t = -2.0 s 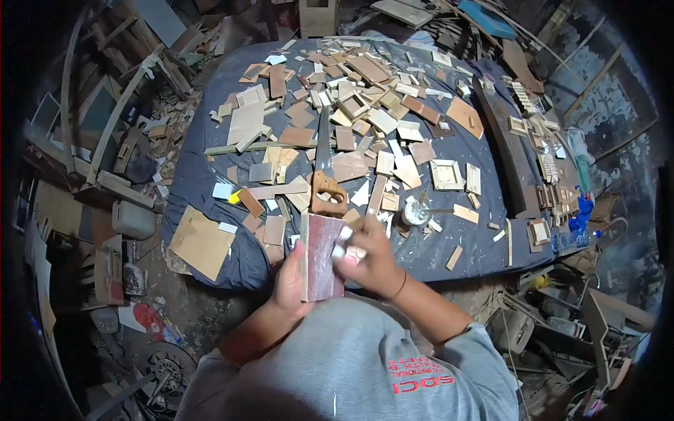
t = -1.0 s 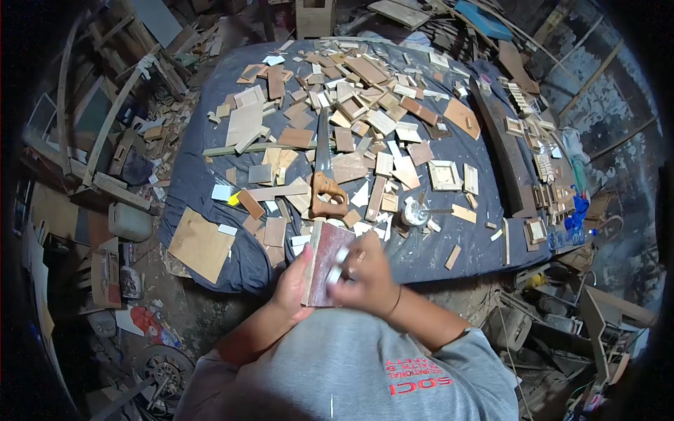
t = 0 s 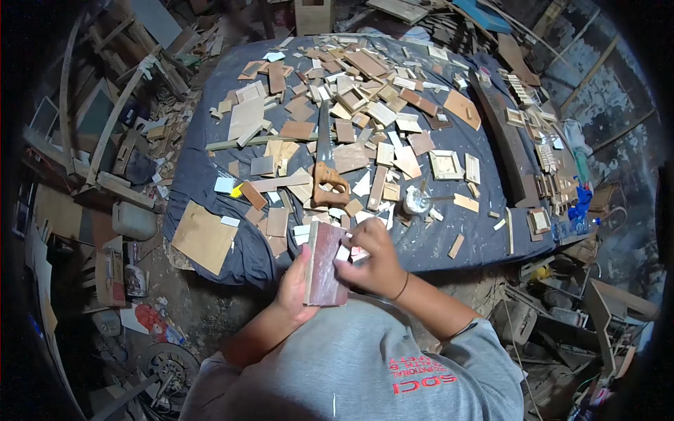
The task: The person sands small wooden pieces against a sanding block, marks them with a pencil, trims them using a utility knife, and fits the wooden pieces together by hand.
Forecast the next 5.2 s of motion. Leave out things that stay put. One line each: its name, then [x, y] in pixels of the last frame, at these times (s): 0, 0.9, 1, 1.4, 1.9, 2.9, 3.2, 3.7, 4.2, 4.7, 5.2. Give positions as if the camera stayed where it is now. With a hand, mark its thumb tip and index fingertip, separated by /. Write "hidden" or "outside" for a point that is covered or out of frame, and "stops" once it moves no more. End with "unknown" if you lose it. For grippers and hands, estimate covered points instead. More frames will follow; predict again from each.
reddish sanding block: [327, 263] [335, 267] [335, 270] [324, 263] [313, 258] [334, 230] [324, 226] [320, 223] [288, 226] [227, 239] [208, 230]
small white wood piece: [343, 250] [338, 259] [344, 256] [334, 259] [331, 231] [339, 243] [331, 223] [334, 227] [370, 180] [317, 221] [253, 227]
left hand: [301, 247]/[337, 245] [314, 246]/[345, 240] [314, 247]/[344, 242] [296, 248]/[331, 241] [285, 242]/[322, 236] [309, 216]/[342, 210] [297, 212]/[330, 202] [297, 208]/[330, 203] [257, 213]/[303, 209] [216, 235]/[223, 232] [207, 225]/[209, 226]
right hand: [338, 264]/[346, 243] [333, 275]/[340, 246] [343, 267]/[348, 244] [334, 277]/[339, 258] [326, 245]/[332, 224] [334, 266]/[333, 245] [328, 243]/[327, 212] [332, 247]/[336, 226] [370, 185]/[371, 172] [317, 228]/[310, 222] [255, 229]/[255, 223]

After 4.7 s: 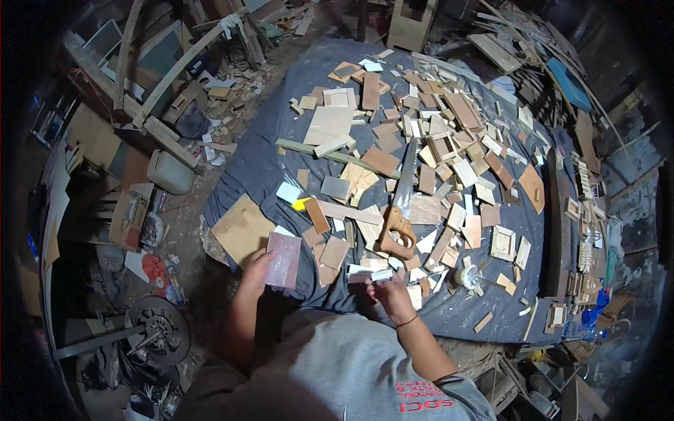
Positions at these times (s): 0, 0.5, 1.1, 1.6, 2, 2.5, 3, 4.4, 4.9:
reddish sanding block: [282, 260] [261, 238] [260, 236] stops
small white wood piece: [381, 275] [308, 251] [335, 265] [354, 272] [377, 284] [378, 291] [357, 268] [359, 290] [346, 297]
small brown wood rectangle: [317, 215] [317, 215] [320, 222] [313, 214] [278, 199] [298, 206] [321, 254] [348, 284] [339, 291]
left hand: [271, 252]/[279, 249] [260, 231]/[261, 231] [305, 220]/[318, 213] [301, 221]/[307, 206] [280, 203]/[277, 187] [302, 216]/[301, 203] [323, 264]/[324, 250] [340, 281]/[358, 281] [320, 292]/[345, 287]
right hand: [380, 282]/[374, 273] [313, 256]/[313, 248] [335, 270]/[335, 269] [359, 277]/[358, 275] [381, 290]/[383, 288] [380, 298]/[384, 294] [360, 279]/[366, 271] [354, 305]/[375, 293] [339, 315]/[370, 299]

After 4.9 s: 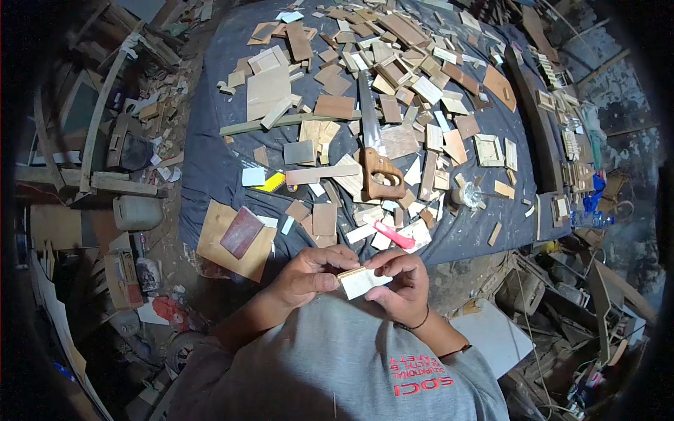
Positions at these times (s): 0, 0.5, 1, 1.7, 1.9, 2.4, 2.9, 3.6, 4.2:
small white wood piece: [362, 282] [357, 282] [371, 283] [348, 251] [344, 245] [336, 235] stops
small brown wood rectangle: [350, 272] [347, 271] [360, 271] [316, 261] [308, 259] [293, 254] [284, 236] [288, 205] [307, 209]
long thin plywood strip: [322, 173] [322, 173] [322, 173] [322, 173] [322, 173] [322, 173] [322, 173] [314, 182] [333, 218]
left hand: [332, 285]/[355, 268] [326, 280]/[352, 268] [340, 278]/[363, 270] [351, 266]/[364, 259] [339, 256]/[353, 253] [287, 234]/[302, 238] [275, 214]/[291, 219] [281, 202]/[287, 196] [308, 220]/[307, 200]
right hand: [361, 300]/[388, 272] [357, 300]/[384, 269] [371, 299]/[382, 272] [364, 289]/[373, 267] [361, 272]/[362, 260] [348, 234]/[351, 226] [350, 204]/[352, 191] [342, 199]/[345, 195] [332, 223]/[333, 213]

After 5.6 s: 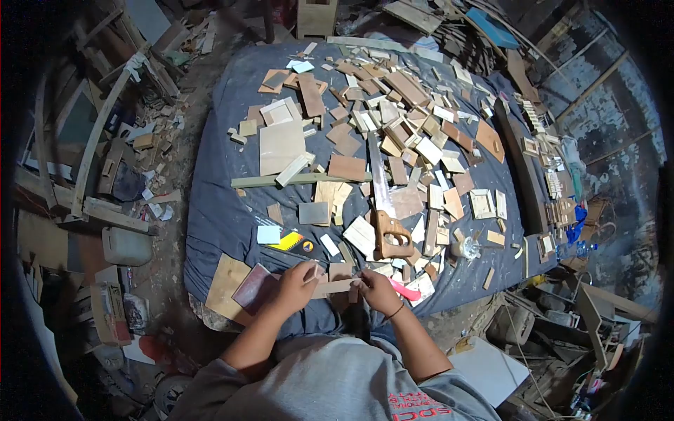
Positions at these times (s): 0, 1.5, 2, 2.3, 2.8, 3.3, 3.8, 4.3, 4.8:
small brown wood rectangle: [313, 274] [326, 274] [354, 279] [356, 281] [341, 287] [341, 286] [333, 292] [326, 308] [336, 315]
long thin plywood strip: [335, 286] [346, 289] [364, 280] [368, 280] [350, 282] [351, 284] [350, 294] [375, 316] [357, 299]
left hand: [318, 278]/[316, 266] [342, 280]/[334, 270] [363, 283]/[359, 275] [365, 285]/[358, 277] [347, 288]/[339, 283] [343, 288]/[338, 282] [345, 296]/[335, 289] [332, 283]/[341, 292] [334, 294]/[351, 292]
right hand: [355, 282]/[358, 280] [368, 281]/[372, 274] [370, 284]/[381, 280] [375, 283]/[384, 279] [359, 287]/[366, 279] [359, 287]/[367, 282] [360, 301]/[359, 286] [380, 292]/[374, 289] [366, 310]/[363, 302]

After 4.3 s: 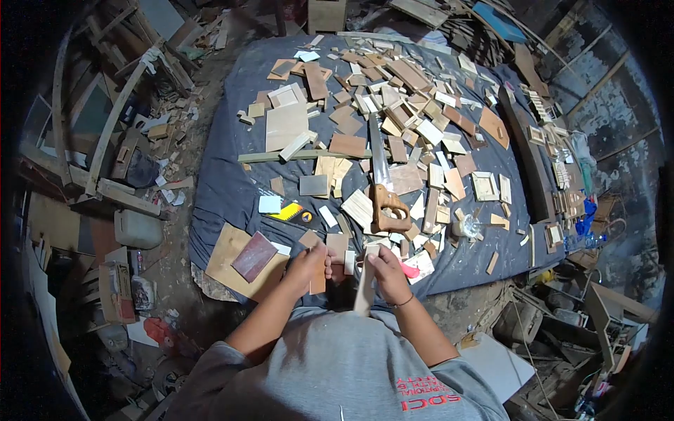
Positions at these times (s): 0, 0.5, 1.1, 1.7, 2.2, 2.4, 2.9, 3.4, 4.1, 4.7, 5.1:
small brown wood rectangle: [317, 272] [322, 271] [316, 265] [306, 261] [297, 259] [299, 258] [301, 265] [304, 271] [303, 268] [307, 259] [309, 249]
long thin plywood strip: [365, 282] [346, 261] [331, 264] [325, 263] [320, 261] [321, 261] [325, 267] [323, 272] [323, 267] [332, 257] [333, 252]
left hand: [324, 245]/[334, 257] [319, 247]/[339, 250] [336, 280]/[329, 252] [322, 280]/[311, 246] [312, 275]/[303, 238] [311, 272]/[302, 238] [313, 273]/[308, 253] [315, 280]/[307, 265] [316, 276]/[303, 261] [325, 264]/[318, 246] [327, 253]/[318, 236]
right hand: [370, 254]/[365, 252] [354, 270]/[350, 262] [348, 273]/[338, 251] [316, 283]/[324, 260] [316, 280]/[315, 254] [315, 280]/[316, 252] [321, 286]/[323, 256] [325, 295]/[323, 260] [331, 288]/[328, 251] [338, 277]/[336, 261] [334, 268]/[336, 259]

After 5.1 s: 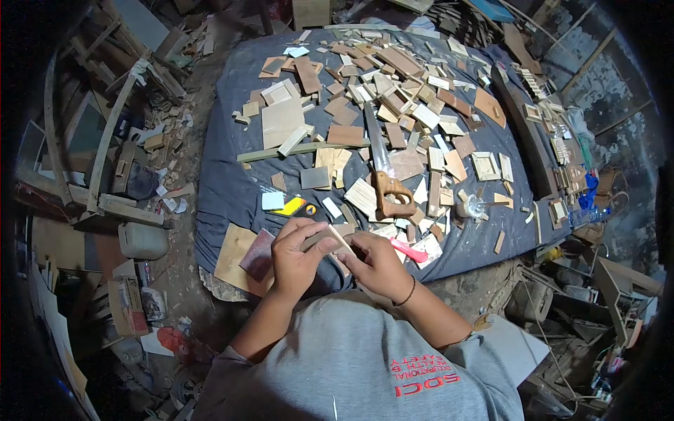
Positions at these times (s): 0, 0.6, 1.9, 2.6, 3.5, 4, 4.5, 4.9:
small brown wood rectangle: [316, 239] [318, 241] [320, 243] [324, 239] [319, 246] [330, 256] [366, 265] [348, 269]
long thin plywood strip: [340, 240] [343, 242] [343, 241] [346, 238] [343, 242] [345, 253] [378, 254] [384, 232]
left hand: [334, 241]/[324, 225] [335, 244]/[328, 228] [338, 245]/[330, 228] [342, 245]/[335, 227] [335, 245]/[330, 231] [349, 263]/[346, 251] [372, 262]/[368, 259] [338, 242]/[340, 240]
right hand: [343, 256]/[343, 247] [347, 257]/[346, 249] [349, 259]/[350, 252] [351, 257]/[350, 249] [347, 258]/[349, 252] [357, 266]/[363, 259] [393, 270]/[398, 253] [435, 238]/[434, 235]

